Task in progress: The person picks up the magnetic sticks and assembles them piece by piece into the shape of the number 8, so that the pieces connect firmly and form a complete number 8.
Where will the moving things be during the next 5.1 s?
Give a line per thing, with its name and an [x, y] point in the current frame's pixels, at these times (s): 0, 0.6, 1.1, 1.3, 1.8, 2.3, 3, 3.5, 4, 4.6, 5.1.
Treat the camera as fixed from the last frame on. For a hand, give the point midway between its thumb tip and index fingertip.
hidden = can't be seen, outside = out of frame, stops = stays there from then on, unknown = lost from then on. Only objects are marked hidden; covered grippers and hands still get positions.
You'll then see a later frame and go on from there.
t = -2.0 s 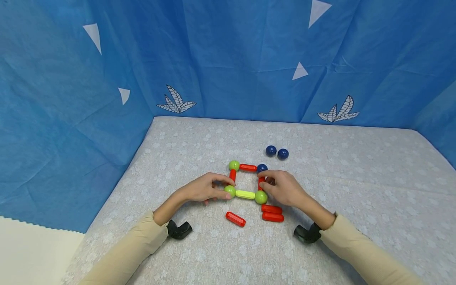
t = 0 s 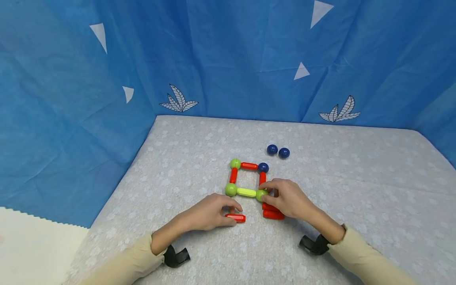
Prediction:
red magnetic stick: [235, 219] [234, 214] [225, 197] [222, 197] [222, 198] [227, 204] stops
left hand: [239, 222] [237, 217] [226, 198] [222, 196] [222, 196] [227, 203] [229, 204] [230, 204] [229, 204] [229, 203] [228, 196]

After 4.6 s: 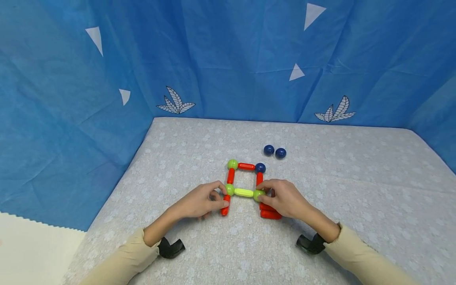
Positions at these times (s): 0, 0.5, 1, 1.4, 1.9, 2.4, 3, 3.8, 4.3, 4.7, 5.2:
dark blue magnetic ball: [281, 153] [281, 153] [281, 153] [281, 153] [281, 153] [281, 153] [281, 153] [281, 153] [281, 154] [274, 161] [256, 188]
left hand: [227, 203] [226, 197] [228, 191] stops
right hand: [257, 198] [256, 198] [256, 197] [257, 198] [256, 198] [264, 183] [285, 156] [282, 152] [282, 153] [275, 161] [256, 191]

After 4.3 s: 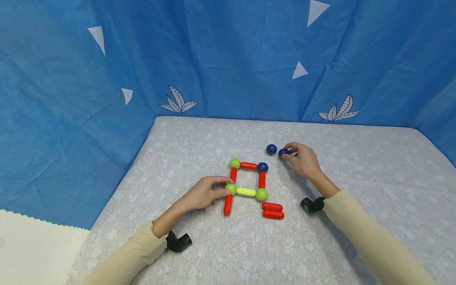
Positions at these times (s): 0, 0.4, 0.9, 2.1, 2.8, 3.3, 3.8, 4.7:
dark blue magnetic ball: [284, 154] [277, 160] [258, 188] [233, 224] [229, 223] [225, 221] stops
right hand: [285, 152] [278, 161] [258, 191] [232, 230] [227, 226] [229, 226] [235, 224] [273, 216]

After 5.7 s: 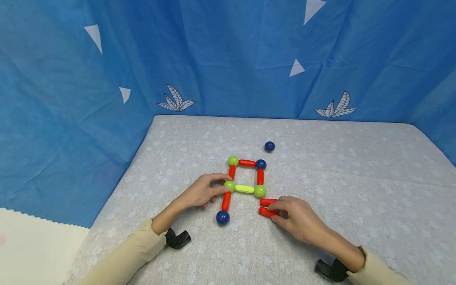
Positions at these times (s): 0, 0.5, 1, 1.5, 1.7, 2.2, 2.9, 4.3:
red magnetic stick: [269, 214] [249, 219] [239, 223] stops
right hand: [269, 218] [249, 223] [239, 227] [243, 226] [250, 219] [271, 206] [279, 165] [269, 144]

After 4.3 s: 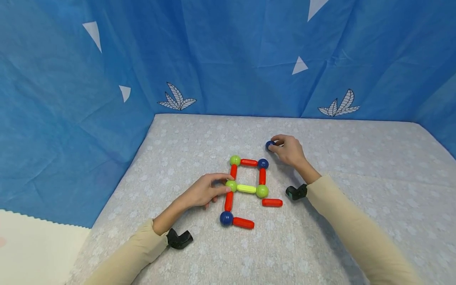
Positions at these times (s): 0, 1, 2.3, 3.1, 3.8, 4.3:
dark blue magnetic ball: [270, 146] [266, 187] [263, 221] stops
right hand: [272, 143] [266, 190] [262, 224] [249, 227] [249, 225] [249, 223]

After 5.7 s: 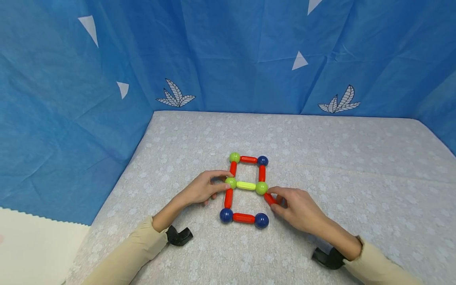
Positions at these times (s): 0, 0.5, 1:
red magnetic stick: [271, 201] [267, 205] [262, 204]
right hand: [269, 203] [262, 205] [258, 208]

